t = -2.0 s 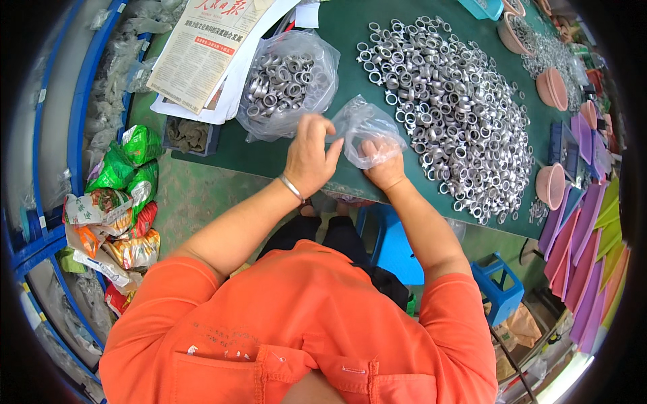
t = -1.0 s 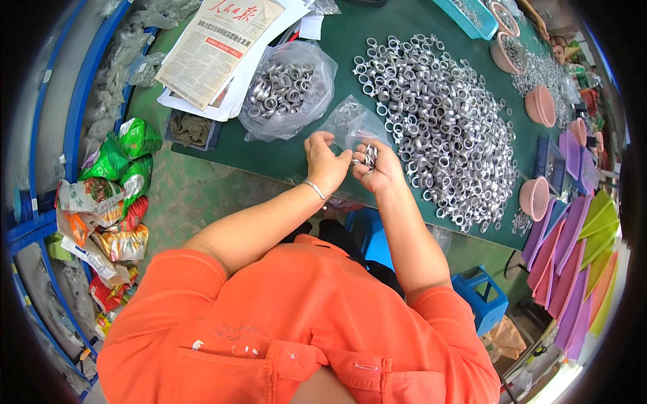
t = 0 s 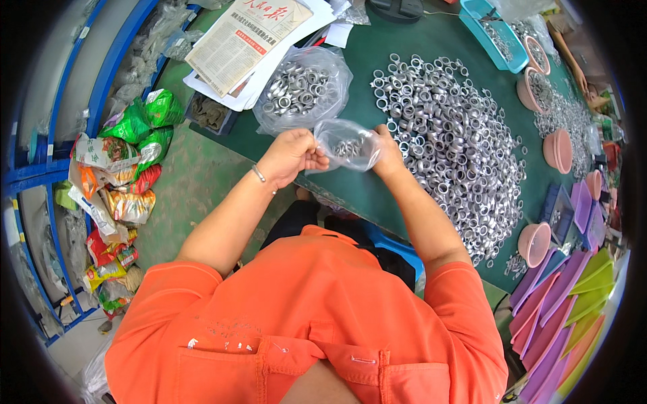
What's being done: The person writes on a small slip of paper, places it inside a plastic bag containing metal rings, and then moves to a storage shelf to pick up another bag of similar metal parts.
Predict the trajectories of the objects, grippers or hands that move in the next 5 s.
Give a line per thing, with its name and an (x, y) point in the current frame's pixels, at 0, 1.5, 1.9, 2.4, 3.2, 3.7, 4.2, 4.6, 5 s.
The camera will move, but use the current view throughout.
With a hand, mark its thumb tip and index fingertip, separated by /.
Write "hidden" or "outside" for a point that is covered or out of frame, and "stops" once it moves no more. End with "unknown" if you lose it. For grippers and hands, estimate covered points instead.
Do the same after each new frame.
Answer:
small clear plastic bag of metal rings: (347, 146) (295, 124) (297, 143) (299, 138) (308, 157) (304, 152) (305, 148) stops
small white paper slip: (339, 35) (377, 122) (375, 140) (387, 151) (373, 147) (363, 144) stops
red pencil: (316, 42) (316, 42) (316, 42) (320, 42) (359, 137) (412, 148) (391, 173) stops
left hand: (316, 140)/(317, 147) (314, 142)/(317, 137) (340, 166)/(354, 148) (347, 172)/(368, 152) (342, 163)/(350, 147) (344, 169)/(353, 155) stops
right hand: (369, 146)/(369, 139) (386, 116)/(388, 114) (387, 123)/(378, 117) (340, 44)/(332, 40) (384, 147)/(380, 142) (402, 143)/(398, 136) (370, 151)/(376, 158) stops

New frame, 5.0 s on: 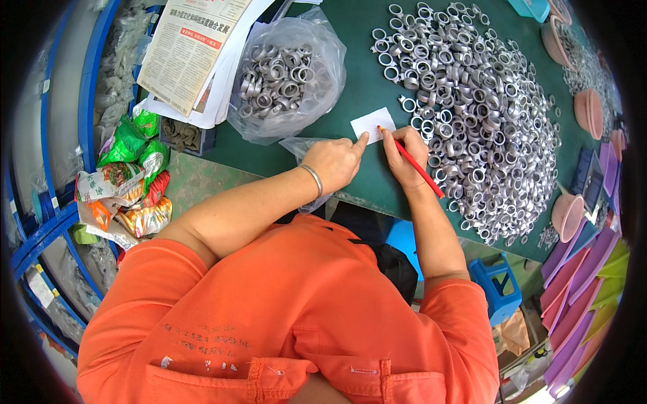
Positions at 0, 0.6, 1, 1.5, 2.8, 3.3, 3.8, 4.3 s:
small clear plastic bag of metal rings: (301, 155) (299, 155) (296, 154) (296, 153) (292, 181) (292, 176) (274, 188) (331, 157)
red pencil: (412, 163) (409, 147) (402, 144) (403, 145) (369, 29) stops
tapered metal ring-sizing rod: hidden hidden hidden hidden hidden hidden (463, 112) (445, 222)
right hand: (386, 132)/(395, 141) (373, 119)/(386, 130) (365, 122)/(378, 131) (370, 120)/(382, 129) (360, 13)/outside (286, 4)/outside (484, 77)/(467, 77) (441, 239)/(433, 217)

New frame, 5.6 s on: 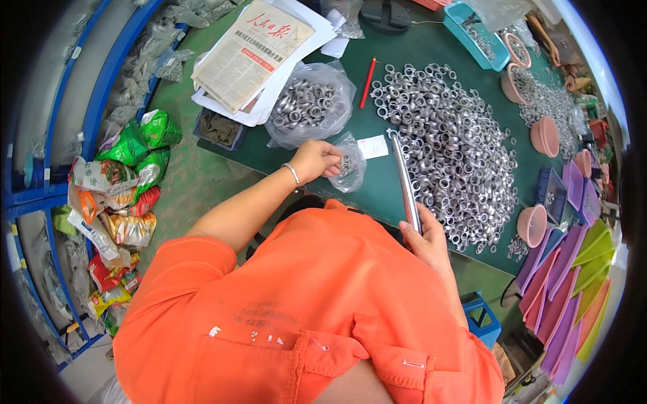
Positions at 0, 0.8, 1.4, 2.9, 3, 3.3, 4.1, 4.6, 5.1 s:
tapered metal ring-sizing rod: (406, 187) (380, 191) (370, 193) (400, 193) (400, 193) (393, 191) (377, 199) (369, 187) (383, 191)
silver ring: (341, 162) (349, 142) (365, 186) hidden hidden hidden hidden hidden hidden
silver ring: hidden hidden hidden hidden hidden hidden (347, 157) (363, 178) (341, 129)
left hand: (339, 160)/(340, 159) (341, 143)/(346, 136) (362, 199)/(370, 170) (343, 166)/(344, 164) (343, 165)/(344, 162) (341, 169)/(340, 166) (342, 155)/(348, 155) (357, 188)/(366, 174) (334, 134)/(341, 131)
right hand: (402, 223)/(406, 206) (390, 231)/(396, 201) (386, 236)/(387, 203) (406, 231)/(407, 209) (406, 231)/(406, 209) (400, 227)/(401, 206) (390, 235)/(391, 210) (385, 227)/(383, 197) (399, 229)/(392, 205)

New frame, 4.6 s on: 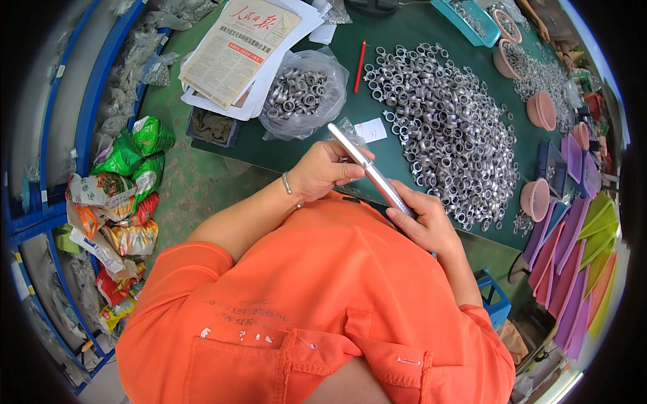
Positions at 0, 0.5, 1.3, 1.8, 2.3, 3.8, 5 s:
tapered metal ring-sizing rod: (372, 172) (387, 175) (386, 180) (385, 183) (376, 178) (383, 174) (368, 178)
silver ring: (366, 164) (339, 115) hidden hidden hidden hidden hidden
silver ring: hidden hidden hidden (350, 144) (360, 157) (348, 134) (362, 172)
left hand: (360, 174)/(368, 159) (332, 121)/(339, 117) (348, 157)/(345, 152) (343, 147)/(353, 140) (357, 161)/(360, 157) (344, 140)/(359, 129) (361, 191)/(362, 169)
right hand: (392, 212)/(387, 182) (406, 213)/(397, 189) unknown

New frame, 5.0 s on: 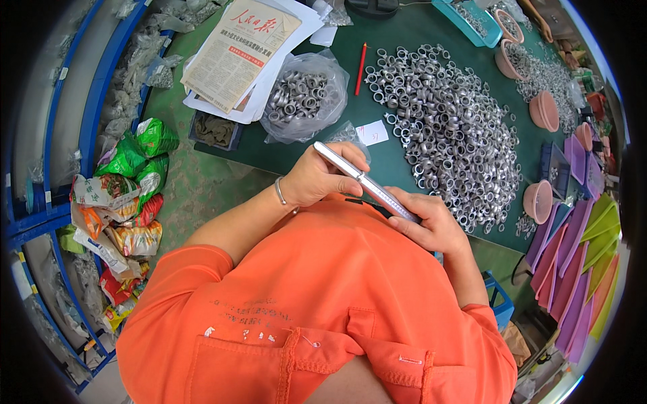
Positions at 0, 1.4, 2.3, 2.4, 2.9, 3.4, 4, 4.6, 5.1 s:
small clear plastic bag of metal rings: (347, 137) (347, 137) (347, 137) (347, 137) (347, 137) (324, 140) (311, 123) (320, 121) (315, 127)
tapered metal ring-sizing rod: (367, 182) (399, 186) (369, 182) (369, 179) (408, 174) (339, 65) (354, 54) (336, 32) (331, 37)
left hand: (360, 195)/(361, 173) (349, 158)/(348, 159) (362, 190)/(368, 169) (363, 186)/(370, 167) (347, 161)/(350, 160) (340, 169)/(332, 165) (333, 172)/(328, 174) (335, 176)/(330, 175) (342, 169)/(337, 165)
right hand: (394, 221)/(385, 191) (414, 221)/(412, 198) (395, 218)/(390, 187) (396, 218)/(391, 185) (414, 200)/(410, 186) (342, 79)/(342, 72) (355, 62)/(357, 64) (315, 41)/(314, 41) (382, 126)/(376, 120)

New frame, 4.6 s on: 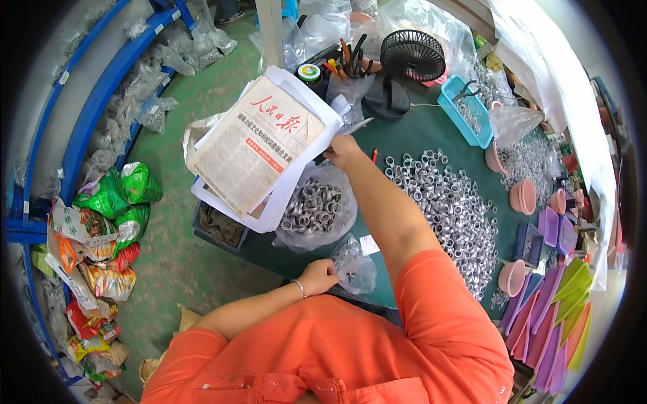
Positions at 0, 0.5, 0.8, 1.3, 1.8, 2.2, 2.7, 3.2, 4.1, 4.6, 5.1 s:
small clear plastic bag of metal rings: (354, 267) (351, 272) (364, 291) (389, 364) outside hidden (95, 395) (42, 307) (23, 156) (63, 77) (75, 46)
small white paper slip: (369, 244) (369, 243) (377, 238) hidden hidden hidden hidden hidden hidden hidden (75, 47)
left hand: (336, 278)/(331, 276) (342, 272)/(338, 267) (343, 263)/(336, 248) (368, 289)/(378, 276) (258, 319)/(252, 316) (221, 368)/(206, 333) (160, 330)/(160, 326) (116, 286)/(117, 284) (74, 184)/(74, 182) (82, 113)/(83, 112) (72, 51)/(72, 51)
right hand: (325, 138)/(324, 137) (380, 230)/(375, 224) (384, 236)/(386, 231) (364, 287)/(358, 279) (313, 337)/(303, 330) (182, 363)/(181, 369) (142, 338)/(140, 329) (108, 283)/(101, 277) (81, 160)/(81, 153) (106, 54)/(107, 57) unknown

